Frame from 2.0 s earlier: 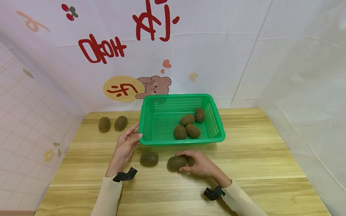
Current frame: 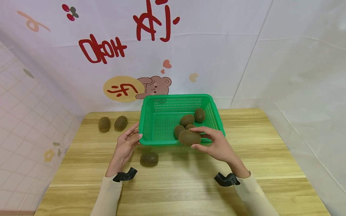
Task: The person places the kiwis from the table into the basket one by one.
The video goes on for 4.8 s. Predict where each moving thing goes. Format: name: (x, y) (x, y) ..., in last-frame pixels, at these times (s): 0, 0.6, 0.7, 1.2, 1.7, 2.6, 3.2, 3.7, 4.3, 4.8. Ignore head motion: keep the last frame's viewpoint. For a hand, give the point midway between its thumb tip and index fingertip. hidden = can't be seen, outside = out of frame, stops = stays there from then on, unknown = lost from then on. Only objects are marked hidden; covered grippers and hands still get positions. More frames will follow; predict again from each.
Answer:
brown kiwi: (189, 138) (197, 127) (199, 126) (204, 120) (202, 128) stops
left hand: (140, 129) (140, 129) (140, 129) (140, 129) (140, 129) (140, 130) (140, 129) (139, 129) (139, 134) (145, 146)
right hand: (192, 140) (200, 128) (202, 126) (206, 120) (212, 117) (221, 118) (221, 122) stops

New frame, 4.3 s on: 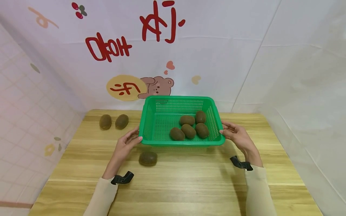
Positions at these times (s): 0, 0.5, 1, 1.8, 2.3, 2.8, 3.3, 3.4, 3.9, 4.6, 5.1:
brown kiwi: (148, 158) (148, 158) (148, 159) (148, 161) (148, 158) (149, 153) (150, 141) (151, 139) (152, 130) (167, 126) (167, 126)
left hand: (139, 133) (145, 145) (149, 154) (153, 162) (153, 158) (153, 153) (154, 141) (155, 139) (156, 129) (159, 125) (152, 119)

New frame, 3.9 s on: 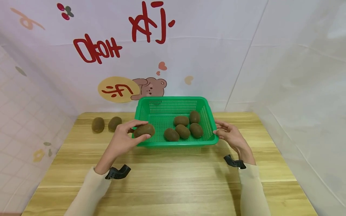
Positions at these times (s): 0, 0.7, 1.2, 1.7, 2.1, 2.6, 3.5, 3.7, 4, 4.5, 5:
brown kiwi: (144, 131) (159, 127) stops
left hand: (148, 131) (152, 126) (145, 120) (132, 116) (121, 115) (107, 114) (98, 119) (98, 121) (97, 121) (96, 122) (100, 120)

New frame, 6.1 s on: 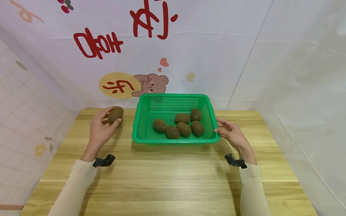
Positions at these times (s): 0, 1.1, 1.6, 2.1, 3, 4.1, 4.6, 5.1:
brown kiwi: (115, 115) (134, 116) (142, 119) (150, 132) stops
left hand: (116, 113) (137, 116) (144, 119) (146, 120) (131, 112) (117, 113) (116, 118) (117, 118)

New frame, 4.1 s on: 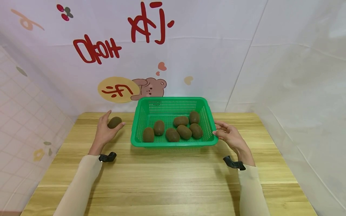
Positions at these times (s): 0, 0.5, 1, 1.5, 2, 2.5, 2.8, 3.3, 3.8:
brown kiwi: (114, 122) (115, 123) (116, 123) (118, 119) (123, 114) (130, 110) (134, 109) (140, 107) (146, 113)
left hand: (116, 117) (115, 121) (116, 121) (119, 117) (125, 113) (132, 109) (135, 108) (141, 106) (143, 106)

